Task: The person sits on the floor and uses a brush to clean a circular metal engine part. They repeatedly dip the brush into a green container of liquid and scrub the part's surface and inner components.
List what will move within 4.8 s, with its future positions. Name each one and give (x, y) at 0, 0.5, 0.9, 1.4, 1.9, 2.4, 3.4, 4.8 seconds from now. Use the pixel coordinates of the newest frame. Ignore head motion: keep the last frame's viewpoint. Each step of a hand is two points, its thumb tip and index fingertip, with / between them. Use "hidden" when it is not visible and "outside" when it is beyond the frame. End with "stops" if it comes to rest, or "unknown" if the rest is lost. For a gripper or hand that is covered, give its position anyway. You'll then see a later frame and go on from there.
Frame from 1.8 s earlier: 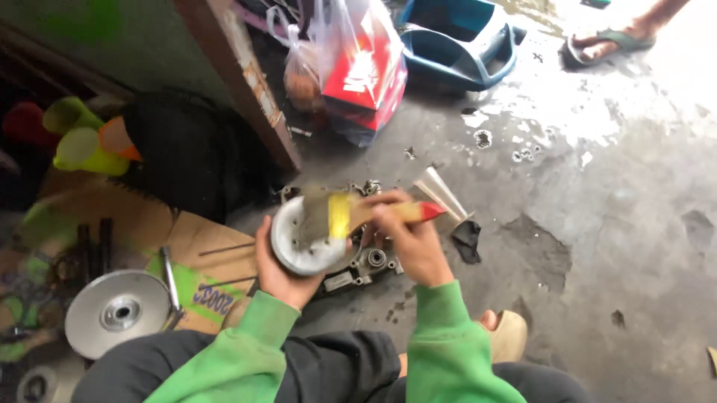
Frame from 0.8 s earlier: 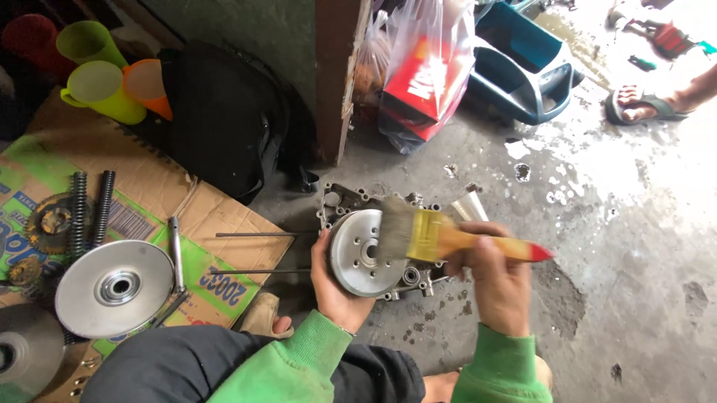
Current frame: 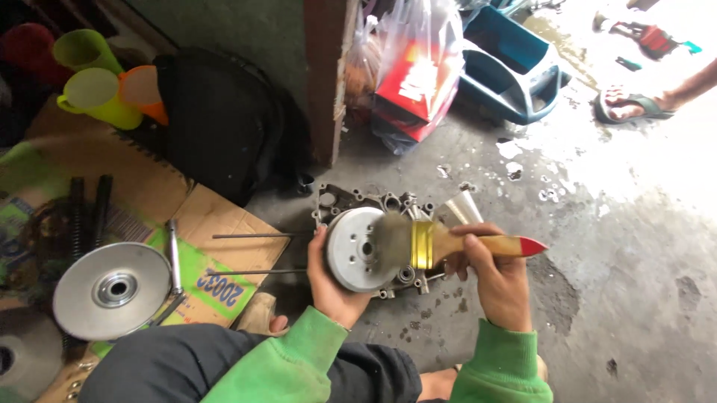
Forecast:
wooden paintbrush with red tip: (451, 243) (454, 237) (494, 241) (472, 236) (468, 231) (477, 230) (493, 227) (469, 221)
left hand: (324, 228)/(352, 217) (336, 227)/(363, 217) (324, 226)/(358, 210) (317, 218)/(344, 207) (310, 218)/(336, 208) (318, 219)/(347, 208) (312, 234)/(354, 213) (316, 233)/(361, 214)
right hand: (467, 238)/(454, 233) (468, 239)/(456, 231) (500, 233)/(490, 235) (475, 228)/(470, 224) (467, 226)/(465, 220) (470, 227)/(471, 220) (497, 225)/(493, 218) (467, 225)/(464, 213)

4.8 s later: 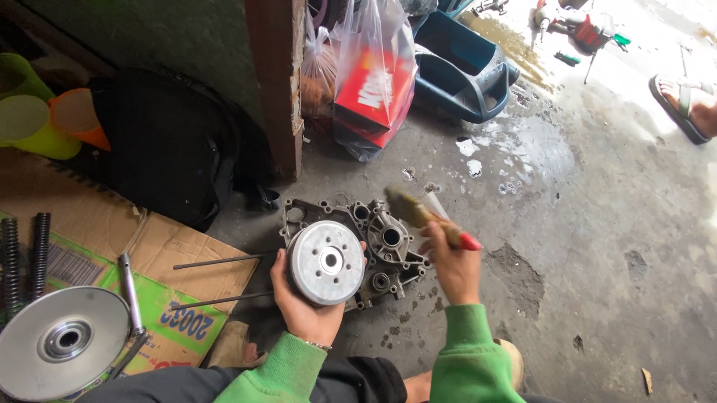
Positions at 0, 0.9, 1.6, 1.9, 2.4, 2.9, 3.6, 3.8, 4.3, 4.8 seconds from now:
wooden paintbrush with red tip: (432, 222) (413, 242) (437, 218) (416, 229) (422, 242) (424, 245) (440, 273) (429, 267) (436, 280) (444, 285)
right hand: (430, 226)/(427, 214) (414, 245)/(404, 239) (437, 223)/(431, 210) (419, 225)/(412, 232) (424, 234)/(420, 246) (424, 242)/(419, 242) (437, 261)/(432, 271) (431, 256)/(425, 254) (431, 266)/(435, 296) (439, 268)/(440, 290)

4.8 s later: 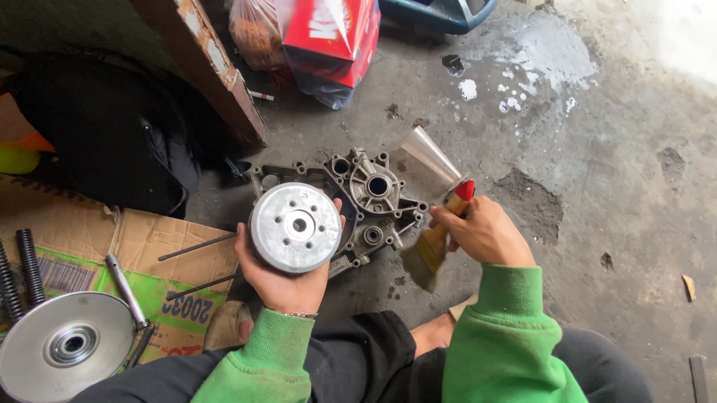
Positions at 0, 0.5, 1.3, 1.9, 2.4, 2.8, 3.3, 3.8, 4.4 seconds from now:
round silver clutch assembly: (296, 227) (295, 228) (295, 228) (265, 228) (244, 229) stops
wooden paintbrush with red tip: (440, 232) (378, 241) (376, 238) (345, 259) (351, 244) (345, 244) (357, 224) (345, 213) (354, 206)
left hand: (238, 220)/(280, 192) (236, 221)/(275, 194) (236, 218)/(272, 196) (209, 230)/(258, 189) (200, 229)/(249, 190) (187, 227)/(240, 181) (186, 229)/(241, 181) (191, 229)/(245, 182) (179, 231)/(236, 176)
right hand: (431, 214)/(437, 237) (360, 233)/(378, 248) (366, 228)/(373, 242) (332, 268)/(329, 261) (334, 256)/(334, 247) (331, 250)/(330, 237) (351, 222)/(351, 211) (337, 221)/(333, 208) (349, 204)/(350, 200)

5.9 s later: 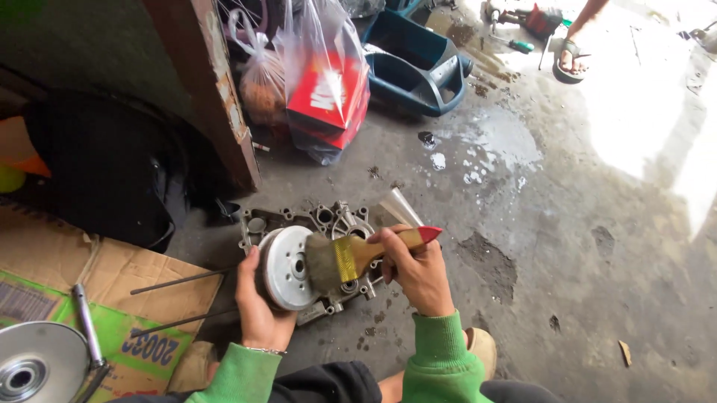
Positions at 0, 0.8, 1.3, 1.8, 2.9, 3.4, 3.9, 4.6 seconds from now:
round silver clutch assembly: (291, 269) (301, 270) (300, 270) (283, 264) (274, 264) (278, 266) stops
wooden paintbrush with red tip: (366, 252) (382, 239) (386, 240) (392, 222) (420, 231) (398, 218) (390, 216) (402, 224)
left hand: (253, 250)/(284, 233) (267, 249)/(287, 236) (266, 251)/(278, 240) (242, 251)/(259, 238) (225, 259)/(262, 228) (230, 258)/(271, 230) (231, 256)/(256, 238) (236, 256)/(267, 233)
right hand: (383, 230)/(369, 245) (391, 234)/(380, 232) (389, 238)/(381, 239) (396, 228)/(392, 221) (434, 217)/(435, 227) (409, 215)/(408, 211) (403, 215)/(398, 213) (418, 216)/(411, 220)

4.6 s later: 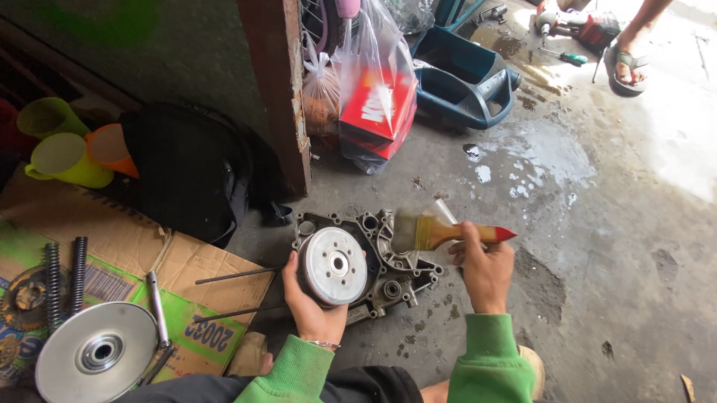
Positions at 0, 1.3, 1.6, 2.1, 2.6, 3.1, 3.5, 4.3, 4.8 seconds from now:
round silver clutch assembly: (333, 266) (350, 273) (351, 273) (361, 275) (358, 273) (358, 274) (357, 273) (340, 277) (350, 289)
wooden paintbrush with red tip: (448, 233) (415, 256) (415, 239) (447, 236) (436, 239) (432, 235) (464, 237) (432, 254) (434, 241)
left hand: (295, 253)/(320, 234) (313, 258)/(338, 241) (318, 257)/(341, 239) (324, 255)/(353, 244) (322, 257)/(350, 244) (322, 256)/(347, 243) (332, 257)/(344, 234) (297, 260)/(340, 237) (315, 257)/(362, 246)
right hand: (465, 226)/(457, 230) (437, 236)/(425, 242) (434, 232)/(417, 233) (470, 226)/(451, 229) (457, 227)/(442, 228) (451, 231)/(435, 229) (485, 225)/(472, 228) (468, 233)/(445, 242) (462, 236)/(441, 233)

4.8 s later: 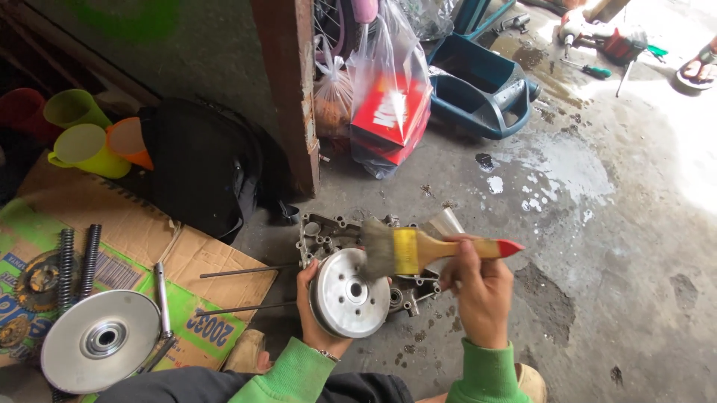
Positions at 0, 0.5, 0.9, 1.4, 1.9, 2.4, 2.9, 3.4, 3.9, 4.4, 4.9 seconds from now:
round silver clutch assembly: (350, 293) (344, 288) (341, 285) (350, 272) (380, 278) (383, 284) (381, 293) (374, 283) (362, 276) (352, 271) (366, 279)
wooden paintbrush with red tip: (437, 250) (456, 241) (465, 233) (389, 253) (434, 255) (440, 235) (471, 233) (462, 242) (459, 257) (462, 275) (414, 261)
left hand: (316, 259)/(364, 250) (306, 261)/(353, 253) (292, 258)/(343, 242) (307, 254)/(338, 236) (336, 265)/(374, 246) (331, 269)/(368, 240) (332, 262)/(373, 244) (321, 257)/(365, 236) (312, 255)/(355, 232) (307, 255)/(339, 230) (324, 258)/(351, 247)
right hand: (466, 246)/(445, 242) (490, 236)/(467, 236) (501, 239)/(484, 226) (403, 284)/(394, 258) (457, 297)/(443, 268) (466, 246)/(457, 233) (491, 252)/(497, 234) (489, 245)/(477, 241) (489, 249)/(473, 253) (485, 255)/(472, 267) (434, 275)/(423, 265)

